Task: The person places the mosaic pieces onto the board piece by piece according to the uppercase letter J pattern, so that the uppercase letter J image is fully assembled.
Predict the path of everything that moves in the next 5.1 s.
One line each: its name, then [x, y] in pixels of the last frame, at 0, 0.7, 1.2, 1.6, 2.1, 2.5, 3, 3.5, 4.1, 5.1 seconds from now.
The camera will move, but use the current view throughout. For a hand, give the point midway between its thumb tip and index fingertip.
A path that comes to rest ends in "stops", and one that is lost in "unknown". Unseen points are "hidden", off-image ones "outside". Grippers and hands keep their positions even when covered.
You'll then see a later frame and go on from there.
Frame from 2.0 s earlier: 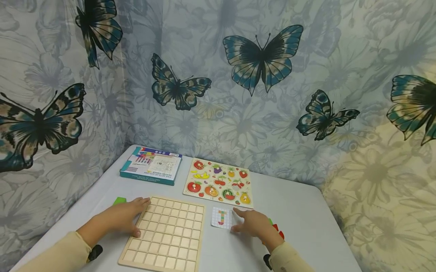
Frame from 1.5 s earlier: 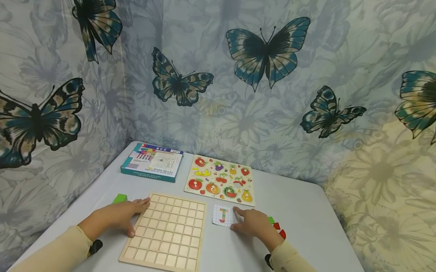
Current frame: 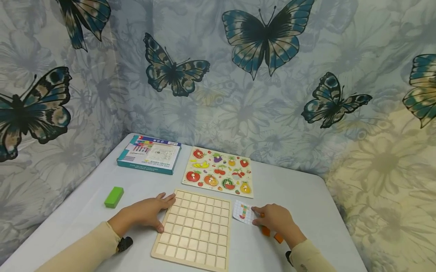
orange square tile: [273, 225] [273, 225] [273, 225] [273, 225] [273, 225] [273, 225] [268, 219] [205, 205] [198, 204] [196, 203]
right hand: [259, 218] [261, 218] [289, 222] [283, 227] [281, 228] [282, 228] [274, 223] [213, 206] [204, 206] [268, 207]

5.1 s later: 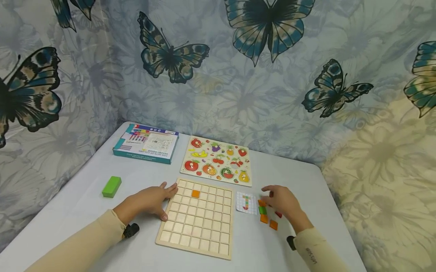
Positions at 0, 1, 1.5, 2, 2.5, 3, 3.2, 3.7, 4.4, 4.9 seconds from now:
green square tile: hidden [267, 199] [269, 200] [268, 199] [248, 193] [206, 195] stops
right hand: [267, 196] [273, 201] [278, 204] [277, 204] [257, 197] [214, 198] [211, 198] [210, 197] [281, 218] [283, 228]

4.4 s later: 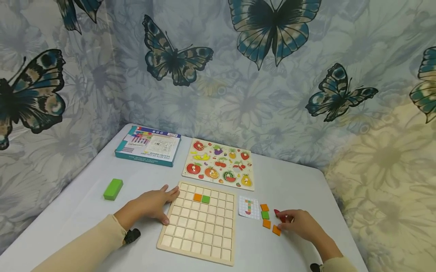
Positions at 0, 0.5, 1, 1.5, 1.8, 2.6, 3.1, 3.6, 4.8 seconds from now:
orange square tile: [277, 230] [275, 227] [276, 226] [240, 208] [220, 201] [213, 201] stops
orange square tile: [266, 224] [266, 224] [266, 224] [266, 224] [266, 224] [266, 224] [266, 224] [268, 224] [233, 208]
right hand: [284, 223] [286, 234] [287, 232] [249, 212] [230, 205] [221, 203] [263, 203] [279, 227] [243, 212]

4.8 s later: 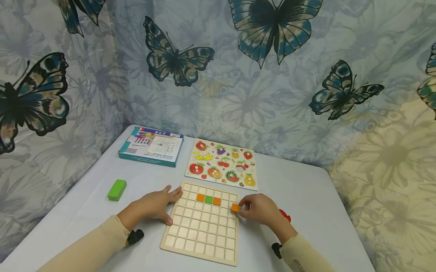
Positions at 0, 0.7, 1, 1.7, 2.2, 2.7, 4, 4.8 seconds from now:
orange square tile: [236, 208] [208, 207] stops
green square tile: [269, 215] [269, 215] [269, 215] [268, 215] [268, 214] [267, 215] [208, 216] [205, 216]
right hand: [246, 213] [217, 211] [215, 211] [256, 211] [279, 219] [276, 220] [217, 220] [215, 220]

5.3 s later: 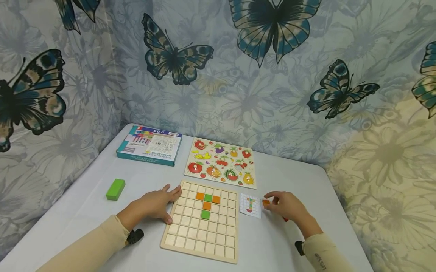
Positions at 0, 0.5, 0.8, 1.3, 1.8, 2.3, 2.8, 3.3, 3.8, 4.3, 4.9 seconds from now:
orange square tile: [266, 203] [266, 204] [265, 206] [264, 205] [247, 206] [206, 224] stops
right hand: [268, 204] [277, 209] [275, 210] [275, 210] [255, 211] [216, 226] [213, 227] [243, 216] [292, 220] [289, 223] [284, 222]

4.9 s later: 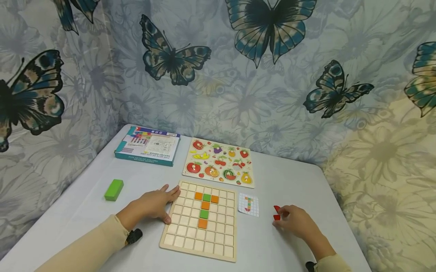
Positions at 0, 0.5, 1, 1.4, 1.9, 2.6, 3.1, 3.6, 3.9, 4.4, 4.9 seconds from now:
red quarter-circle tile: [277, 218] [265, 217] [205, 231] [202, 234] stops
red quarter-circle tile: [277, 209] [277, 209] [277, 209] [277, 209] [277, 209] [277, 207] [272, 206] [268, 207] [263, 205] [197, 228] [191, 231]
right hand: [282, 220] [271, 224] [211, 239] [208, 240] [206, 238] [282, 209] [278, 211] [276, 211] [270, 212] [207, 232] [199, 236]

